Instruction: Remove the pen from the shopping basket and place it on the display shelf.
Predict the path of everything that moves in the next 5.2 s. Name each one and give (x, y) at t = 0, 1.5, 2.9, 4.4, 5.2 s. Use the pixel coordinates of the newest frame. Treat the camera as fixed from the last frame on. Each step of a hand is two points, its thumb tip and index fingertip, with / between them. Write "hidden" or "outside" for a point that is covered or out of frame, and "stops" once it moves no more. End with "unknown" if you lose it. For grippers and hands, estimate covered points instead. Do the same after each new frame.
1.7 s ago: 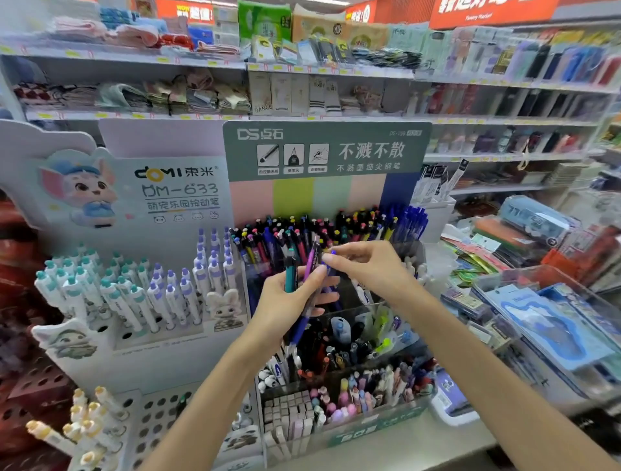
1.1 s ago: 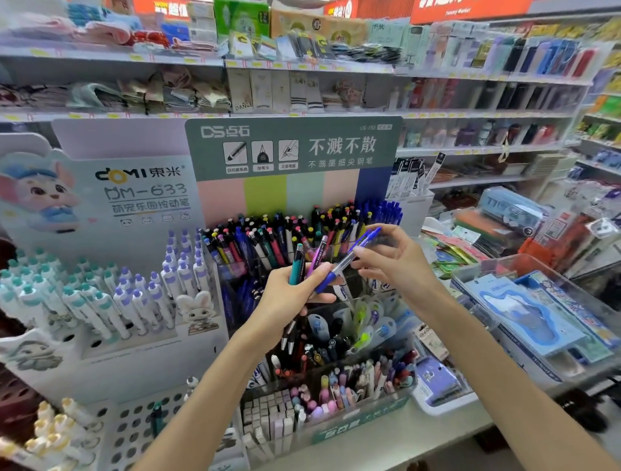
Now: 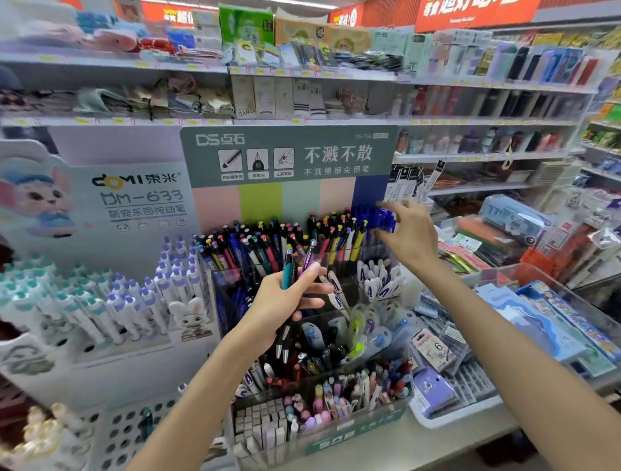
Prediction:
purple and black pen: (308, 260) hidden (288, 266) (354, 211) (323, 259)
teal and black pen: (286, 284) (170, 308) (233, 263) hidden hidden
left hand: (316, 261)/(327, 269) (180, 259)/(202, 263) (252, 241)/(271, 253) (297, 251)/(289, 235) (286, 248)/(288, 237)
right hand: (372, 226)/(380, 202) (237, 227)/(242, 221) (286, 281)/(283, 281) (351, 211)/(350, 215) (327, 255)/(326, 246)

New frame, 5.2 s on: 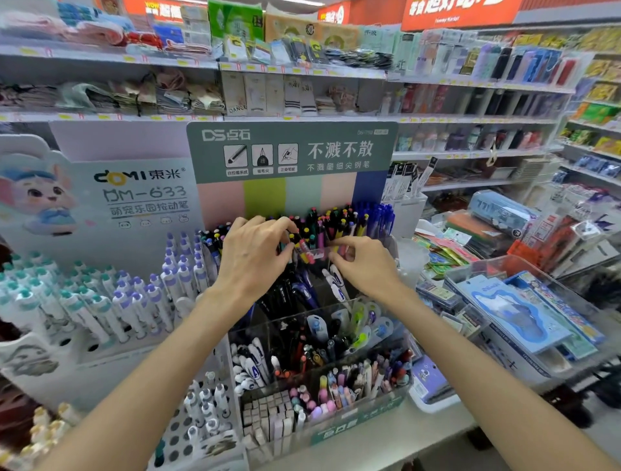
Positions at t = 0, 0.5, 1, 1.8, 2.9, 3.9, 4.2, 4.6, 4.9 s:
left hand: (290, 242)/(292, 231) (409, 350)/(409, 341) outside outside outside outside outside outside outside
right hand: (330, 248)/(327, 240) (459, 400)/(447, 397) outside outside outside outside outside outside outside

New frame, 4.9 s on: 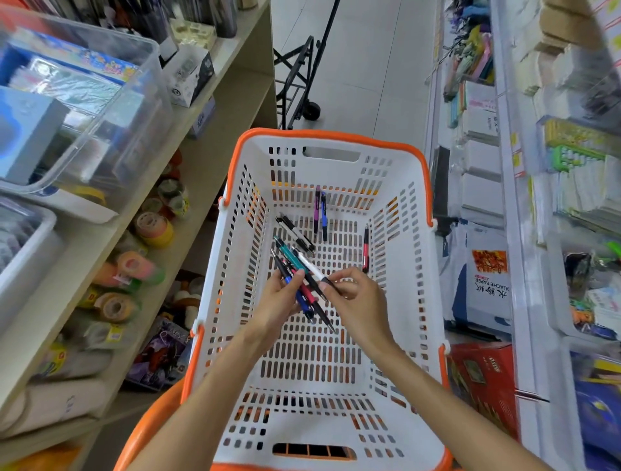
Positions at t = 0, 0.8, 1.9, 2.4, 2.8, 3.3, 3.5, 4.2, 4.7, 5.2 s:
blue and black pen: (296, 292) (301, 336) (172, 329) outside hidden hidden hidden hidden hidden hidden
white and black pen: (312, 270) (325, 322) (173, 341) outside hidden hidden hidden hidden hidden hidden
teal and black pen: (295, 262) hidden (128, 322) outside hidden hidden hidden hidden hidden hidden
pink and black pen: (310, 296) (306, 343) (188, 354) outside hidden hidden hidden hidden hidden hidden
left hand: (304, 271)/(307, 269) (335, 321)/(342, 321) (167, 311)/(196, 304) outside unknown
right hand: (321, 282)/(328, 280) (310, 291)/(308, 289) (205, 334)/(206, 321) outside unknown

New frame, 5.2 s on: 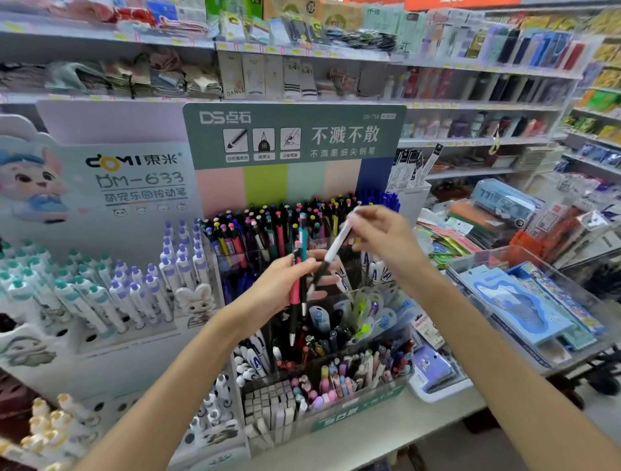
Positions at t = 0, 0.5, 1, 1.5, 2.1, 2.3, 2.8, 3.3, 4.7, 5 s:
white and black pen: (333, 251) (330, 219) hidden hidden hidden hidden hidden hidden hidden hidden
teal and black pen: (304, 254) (279, 251) (289, 243) (410, 198) (351, 225) (350, 225) hidden hidden hidden hidden
pink and black pen: (295, 294) (270, 288) (274, 283) (291, 263) (310, 247) (295, 228) (313, 215) (306, 195) hidden hidden
left hand: (315, 258)/(332, 252) (290, 252)/(304, 249) (298, 252)/(298, 257) (296, 224)/(320, 232) (305, 221)/(311, 208) (286, 206)/(271, 188) (327, 207)/(319, 182) (315, 195)/(308, 174) (443, 347)/(448, 332) outside
right hand: (350, 218)/(347, 213) (327, 202)/(333, 199) (334, 198)/(331, 184) (439, 178)/(427, 184) (345, 216)/(356, 205) (344, 218)/(354, 201) (353, 222)/(359, 200) (353, 217)/(353, 201) (481, 403)/(470, 394) outside

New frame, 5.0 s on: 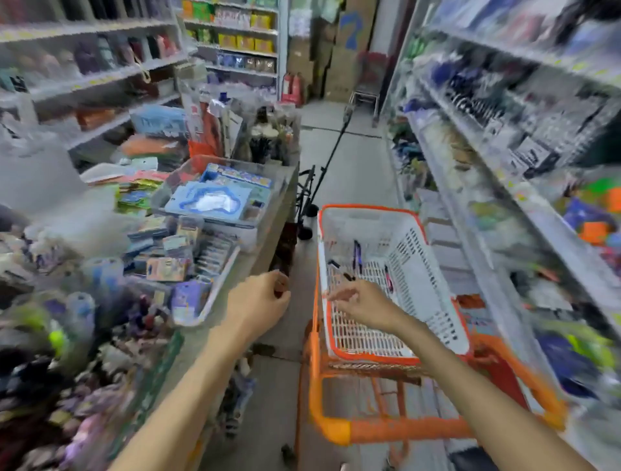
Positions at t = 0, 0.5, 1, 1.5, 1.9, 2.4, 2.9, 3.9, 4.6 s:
white and black pen: (341, 270) (341, 270) (341, 270) (340, 268) (340, 269) (346, 266) (381, 279) (374, 280) hidden
bunch of assorted pens: (357, 256) (357, 256) (357, 256) (357, 256) (354, 253) (358, 247) (389, 275) (379, 277) (386, 283)
left hand: (287, 288)/(287, 279) (361, 271)/(361, 271) (339, 277)/(344, 276) (344, 267)/(333, 273) (343, 268)/(334, 271) (346, 263)/(347, 264) (381, 269)/(387, 270) (381, 267)/(385, 270) (397, 281)/(400, 285)
right hand: (336, 303)/(330, 303) (406, 288)/(401, 290) (388, 285)/(388, 280) (375, 283)/(378, 276) (351, 256)/(354, 257) (352, 248)/(360, 257) (381, 279)/(383, 284) (394, 269)/(389, 260) (384, 265)/(383, 268)

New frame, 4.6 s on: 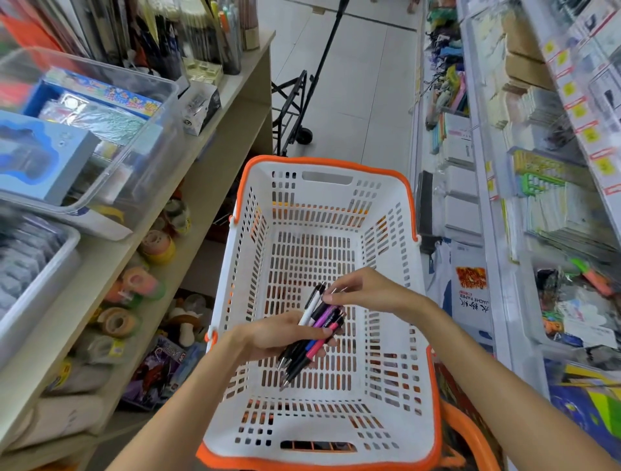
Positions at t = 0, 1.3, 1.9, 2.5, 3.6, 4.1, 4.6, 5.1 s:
white and black pen: hidden (119, 399) outside outside hidden hidden hidden hidden
bunch of assorted pens: (312, 335) (98, 408) outside hidden hidden hidden hidden hidden
left hand: (334, 331)/(340, 334) (117, 374)/(145, 385) outside unknown
right hand: (320, 295)/(319, 297) (116, 356)/(120, 358) outside outside unknown

